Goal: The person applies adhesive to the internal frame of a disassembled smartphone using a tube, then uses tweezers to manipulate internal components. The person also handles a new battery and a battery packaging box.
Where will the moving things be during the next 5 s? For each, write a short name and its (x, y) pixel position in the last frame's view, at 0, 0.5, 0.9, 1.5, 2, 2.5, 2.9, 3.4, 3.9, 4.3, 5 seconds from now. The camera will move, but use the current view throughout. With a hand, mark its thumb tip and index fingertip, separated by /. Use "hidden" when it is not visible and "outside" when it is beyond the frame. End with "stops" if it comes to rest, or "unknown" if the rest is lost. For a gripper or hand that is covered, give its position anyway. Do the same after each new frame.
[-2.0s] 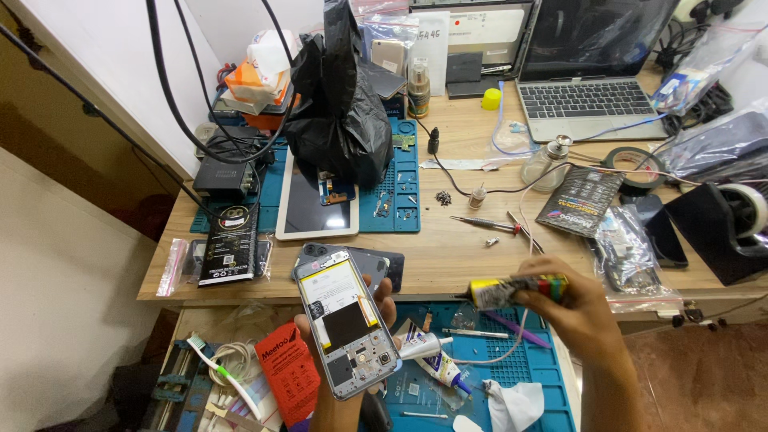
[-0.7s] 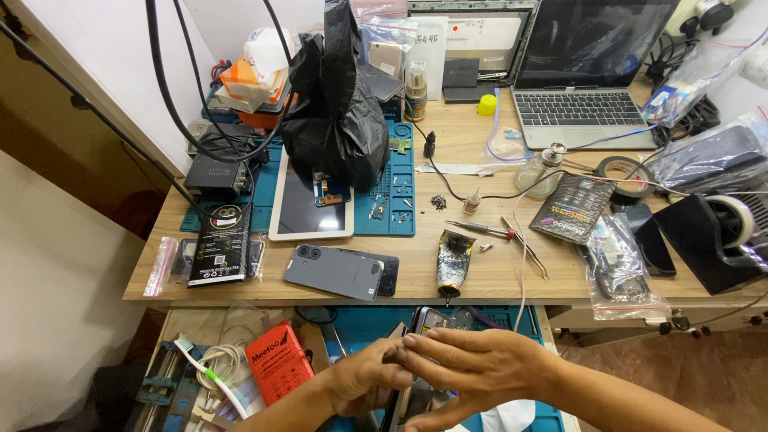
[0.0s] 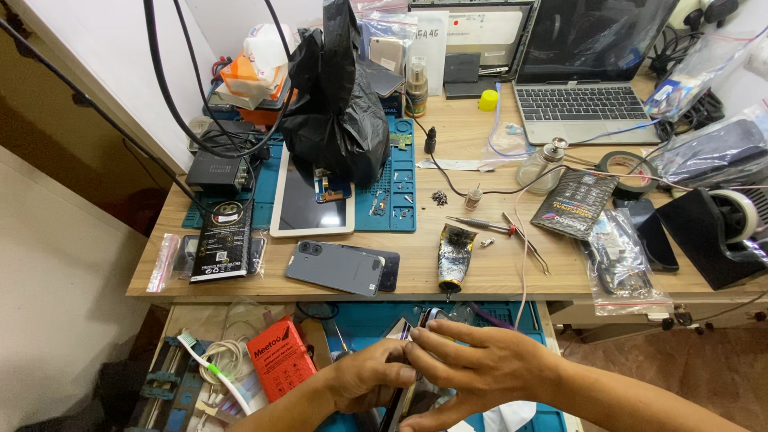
disassembled smartphone with exposed battery: (420, 372) (426, 346) (430, 329) (428, 329) (426, 330) (429, 326) (431, 330) (430, 333) (431, 333) (428, 335) (412, 333)
left hand: (415, 373)/(441, 362) (340, 324)/(413, 282) (370, 316)/(428, 279) (353, 328)/(433, 285) (353, 329)/(429, 295) (365, 320)/(420, 287) (366, 324)/(428, 281) (348, 333)/(428, 293) (364, 321)/(430, 276) (363, 322)/(434, 275) (346, 319)/(421, 272)
right hand: (410, 409)/(399, 423) (469, 362)/(429, 290) (470, 368)/(426, 275) (463, 374)/(422, 282) (465, 374)/(420, 285) (467, 369)/(424, 281) (467, 371)/(424, 283) (469, 373)/(421, 289) (473, 371)/(419, 285) (469, 373)/(414, 289) (460, 364)/(402, 284)

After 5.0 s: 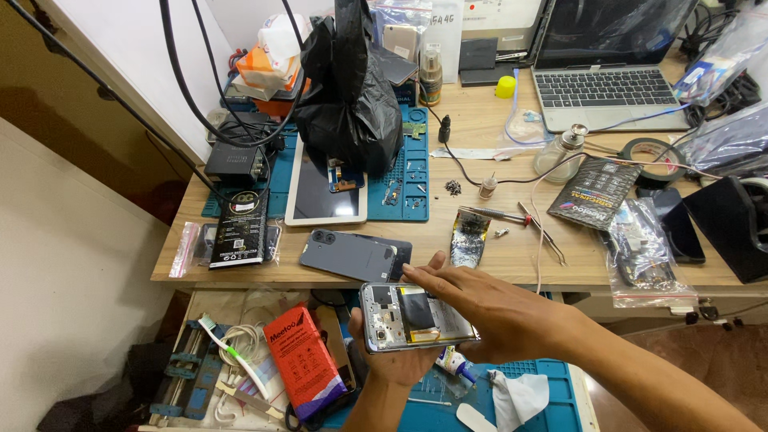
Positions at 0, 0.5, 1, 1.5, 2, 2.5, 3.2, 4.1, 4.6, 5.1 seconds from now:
disassembled smartphone with exposed battery: (418, 317) (410, 318) (409, 311) (381, 311) (366, 303) (359, 290) (359, 293) (350, 297) stops
yellow and black adhesive tube: (468, 239) (468, 239) (468, 239) (468, 239) (472, 248) (513, 282) (460, 343) (423, 337) stops
left hand: (353, 302)/(428, 258) (344, 306)/(411, 259) (338, 299)/(412, 258) (312, 306)/(380, 260) (300, 305)/(362, 260) (292, 296)/(350, 248) (301, 307)/(347, 249) (302, 319)/(337, 255) (308, 324)/(342, 262) (308, 325)/(342, 263)
right hand: (465, 348)/(407, 268) (455, 352)/(400, 266) (459, 356)/(410, 254) (492, 237)/(493, 212) (491, 229)/(489, 220) (549, 255)/(523, 225) (476, 352)/(473, 333) (424, 346)/(420, 323) (424, 343)/(418, 321) (428, 342)/(425, 320)

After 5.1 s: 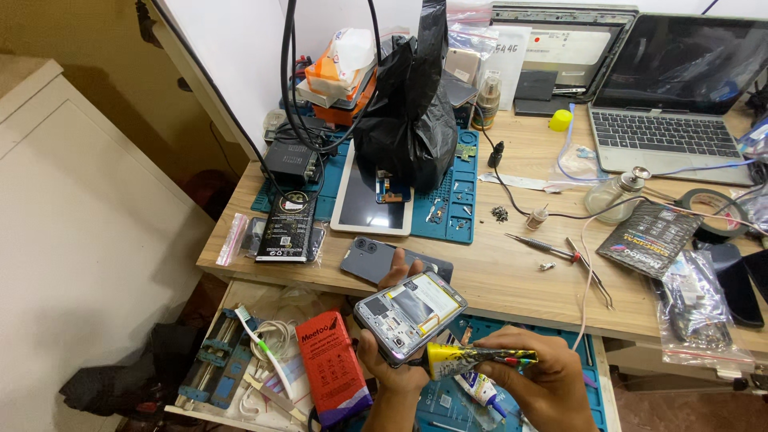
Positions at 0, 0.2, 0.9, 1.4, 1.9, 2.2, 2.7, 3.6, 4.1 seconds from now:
disassembled smartphone with exposed battery: (410, 313) (409, 315) (408, 317) (408, 320) (412, 322) (412, 324) stops
yellow and black adhesive tube: (476, 359) (478, 359) (481, 354) (485, 348) (490, 345) (494, 342) (494, 342) (505, 337) (509, 335)
left hand: (366, 332)/(402, 275) (365, 331)/(403, 275) (360, 338)/(398, 273) (355, 338)/(397, 279) (358, 341)/(401, 274) (357, 342)/(402, 276) (358, 341)/(403, 276) (352, 343)/(405, 275) (350, 341)/(406, 277)
right hand: (477, 367)/(476, 344) (478, 367)/(477, 345) (481, 361)/(482, 343) (487, 355)/(486, 339) (491, 352)/(491, 337) (496, 349)/(492, 335) (497, 349)/(494, 336) (506, 344)/(506, 336) (512, 342)/(510, 331)

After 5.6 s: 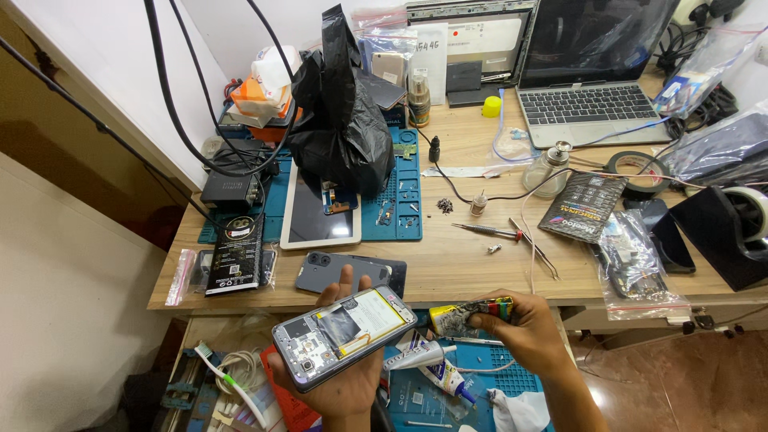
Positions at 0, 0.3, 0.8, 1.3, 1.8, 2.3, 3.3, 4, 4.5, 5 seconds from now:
disassembled smartphone with exposed battery: (344, 336) (341, 332) (342, 326) (380, 323) (388, 324) (389, 314) (384, 318) (345, 311) (331, 305) (327, 304)
yellow and black adhesive tube: (469, 316) (485, 293) (463, 265) (462, 261) (462, 261) (462, 261) (462, 261) (459, 269) (474, 292) (472, 356)
left hand: (270, 355)/(332, 286) (265, 349)/(329, 282) (265, 330)/(335, 279) (315, 305)/(388, 277) (329, 306)/(396, 274) (323, 357)/(361, 266) (396, 349)/(365, 288) (333, 330)/(341, 280) (302, 318)/(331, 275) (297, 318)/(325, 271)
right hand: (470, 321)/(473, 316) (487, 300)/(489, 291) (461, 268)/(477, 239) (417, 377)/(400, 272) (418, 364)/(383, 270) (421, 358)/(399, 258) (407, 377)/(396, 262) (483, 256)/(493, 255) (506, 287)/(482, 251) (484, 354)/(485, 336)

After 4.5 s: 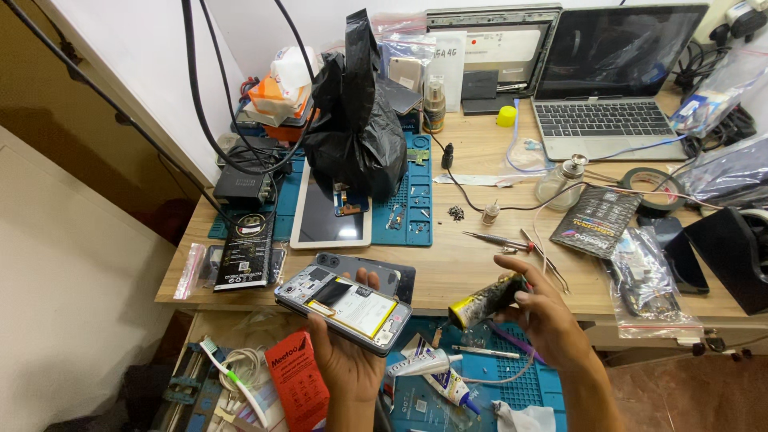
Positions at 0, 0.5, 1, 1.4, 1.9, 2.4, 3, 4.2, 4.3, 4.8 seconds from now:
yellow and black adhesive tube: (486, 301) (485, 366) (471, 357) (470, 352) (469, 350) (470, 350) (471, 348) (473, 340) stops
right hand: (519, 298)/(495, 261) (497, 366)/(499, 347) (468, 369)/(473, 336) (466, 360)/(469, 331) (466, 358)/(466, 329) (468, 355)/(468, 330) (467, 354)/(469, 330) (471, 348)/(472, 326) (473, 347)/(473, 325) (475, 345)/(477, 321)

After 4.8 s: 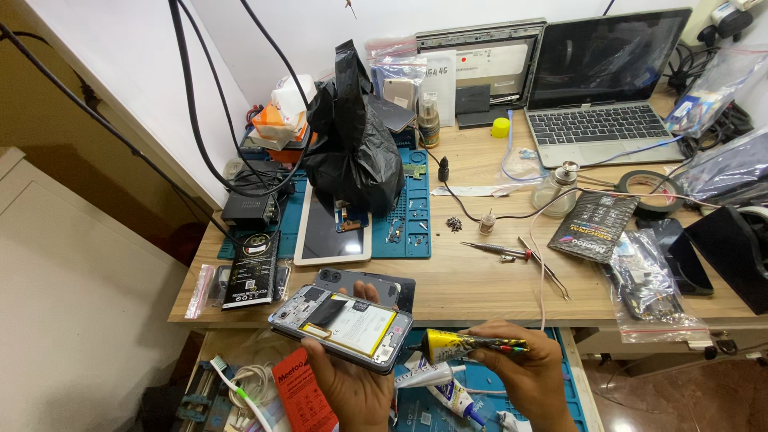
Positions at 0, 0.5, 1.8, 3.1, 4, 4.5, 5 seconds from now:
disassembled smartphone with exposed battery: (340, 326) (340, 326) (341, 327) (378, 334) (432, 326) (443, 330) (454, 317)
yellow and black adhesive tube: (470, 344) (472, 341) (476, 334) (472, 290) (461, 281) stops
small silver tube cap: (506, 258) (506, 258) (506, 258) hidden hidden (521, 308) (512, 320)
left hand: (307, 345)/(339, 292) (308, 342)/(339, 291) (308, 346)/(341, 292) (353, 338)/(384, 301) (413, 321)/(438, 300) (425, 322)/(441, 301) (436, 311)/(455, 285)
right hand: (471, 354)/(472, 330) (475, 351)/(475, 326) (476, 345)/(479, 324) (464, 287)/(455, 261) (509, 266)/(510, 269) (515, 314)/(513, 307) (508, 329)/(511, 319)

